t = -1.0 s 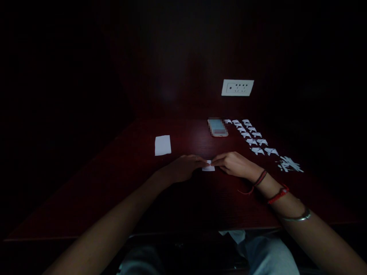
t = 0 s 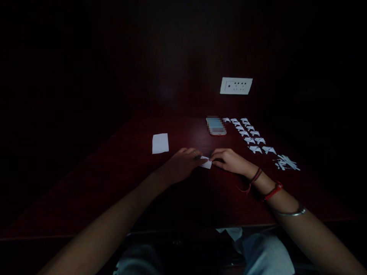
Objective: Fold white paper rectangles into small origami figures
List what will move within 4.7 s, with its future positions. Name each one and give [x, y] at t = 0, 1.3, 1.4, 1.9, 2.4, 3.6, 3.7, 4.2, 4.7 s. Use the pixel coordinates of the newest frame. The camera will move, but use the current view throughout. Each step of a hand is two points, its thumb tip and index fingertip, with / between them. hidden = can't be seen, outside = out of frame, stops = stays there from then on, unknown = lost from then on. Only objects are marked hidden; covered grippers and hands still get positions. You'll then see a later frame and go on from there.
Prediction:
right hand: [214, 162]/[209, 163] [215, 161]/[213, 165] [215, 162]/[212, 165] [218, 162]/[210, 164] [220, 162]/[213, 164] [215, 159]/[215, 162] [214, 159]/[215, 162] [217, 160]/[213, 160] [223, 162]/[216, 164]

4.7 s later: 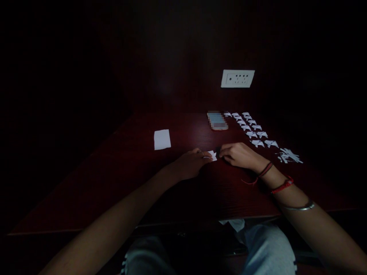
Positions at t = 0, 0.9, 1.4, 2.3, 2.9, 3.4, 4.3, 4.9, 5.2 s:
left hand: [200, 163]/[215, 161] [199, 165]/[213, 158] [198, 163]/[212, 158] [197, 162]/[213, 158] [197, 162]/[212, 158] [197, 154]/[208, 149] [202, 162]/[211, 158] [201, 163]/[211, 157] [200, 164]/[213, 155]
right hand: [225, 156]/[218, 158] [216, 155]/[215, 155] [217, 155]/[214, 157] [220, 157]/[212, 158] [221, 158]/[215, 160] [218, 157]/[212, 156] [215, 158]/[211, 159] [217, 155]/[215, 157] [218, 154]/[217, 157]

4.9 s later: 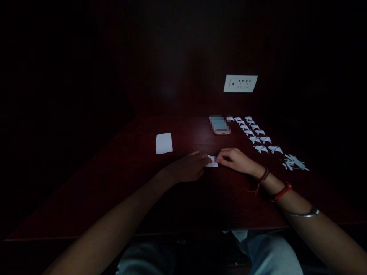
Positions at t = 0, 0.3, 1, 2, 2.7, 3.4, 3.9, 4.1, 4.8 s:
left hand: [203, 170]/[214, 163] [203, 170]/[215, 161] [201, 168]/[216, 162] [200, 168]/[216, 163] [203, 168]/[216, 163] [201, 168]/[214, 162] [202, 169]/[215, 163] [201, 169]/[215, 162] [204, 163]/[216, 155]
right hand: [219, 161]/[218, 163] [221, 160]/[220, 163] [219, 160]/[219, 162] [227, 164]/[219, 165] [219, 161]/[218, 160] [219, 163]/[217, 166] [220, 163]/[215, 165] [221, 164]/[214, 165] [223, 161]/[216, 160]

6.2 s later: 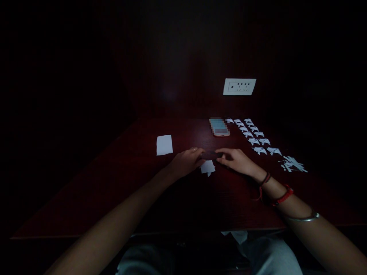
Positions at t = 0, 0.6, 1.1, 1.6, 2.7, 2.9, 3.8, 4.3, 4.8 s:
left hand: [204, 160]/[205, 153] [204, 172]/[215, 173] [196, 173]/[212, 170] [198, 174]/[212, 171] [207, 183]/[212, 170] [206, 182]/[213, 170] [205, 181]/[212, 170] [201, 176]/[212, 171] [200, 175]/[212, 171]
right hand: [218, 160]/[214, 153] [217, 175]/[211, 172] [216, 172]/[212, 171] [214, 167]/[213, 170] [214, 166]/[213, 167] [214, 166]/[212, 167] [216, 169]/[214, 164] [214, 169]/[215, 165] [217, 168]/[217, 164]

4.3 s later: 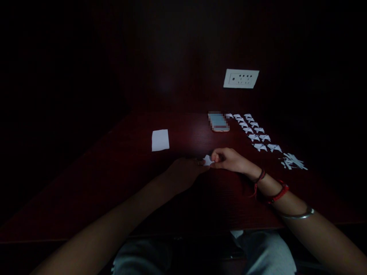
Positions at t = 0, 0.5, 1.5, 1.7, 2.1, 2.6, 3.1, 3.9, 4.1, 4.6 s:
left hand: [199, 174]/[211, 169] [198, 174]/[211, 169] [196, 164]/[209, 164] [197, 164]/[210, 164] [194, 166]/[210, 165] [196, 169]/[213, 167] [198, 171]/[215, 168] [186, 164]/[208, 166] stops
right hand: [213, 167]/[213, 163] [216, 166]/[216, 161] [218, 163]/[212, 157] [219, 166]/[212, 160] [218, 164]/[214, 164] [212, 159]/[213, 161] [212, 159]/[213, 161] [217, 165]/[207, 166] [218, 165]/[209, 166] [222, 157]/[213, 157]

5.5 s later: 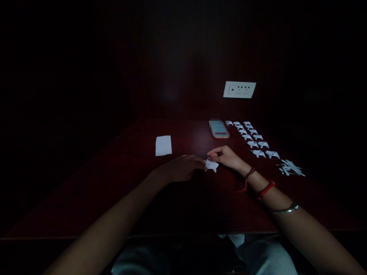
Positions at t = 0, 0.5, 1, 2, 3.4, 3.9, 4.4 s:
left hand: [193, 169]/[209, 170] [193, 172]/[209, 170] [195, 173]/[209, 171] [194, 174]/[210, 169] [198, 173]/[213, 169] [201, 170]/[212, 169] [197, 171]/[211, 169]
right hand: [210, 160]/[207, 156] [213, 162]/[209, 164] [214, 164]/[207, 167] [214, 166]/[207, 166] [215, 168]/[209, 167] [219, 169]/[217, 169] [216, 169]/[210, 168]

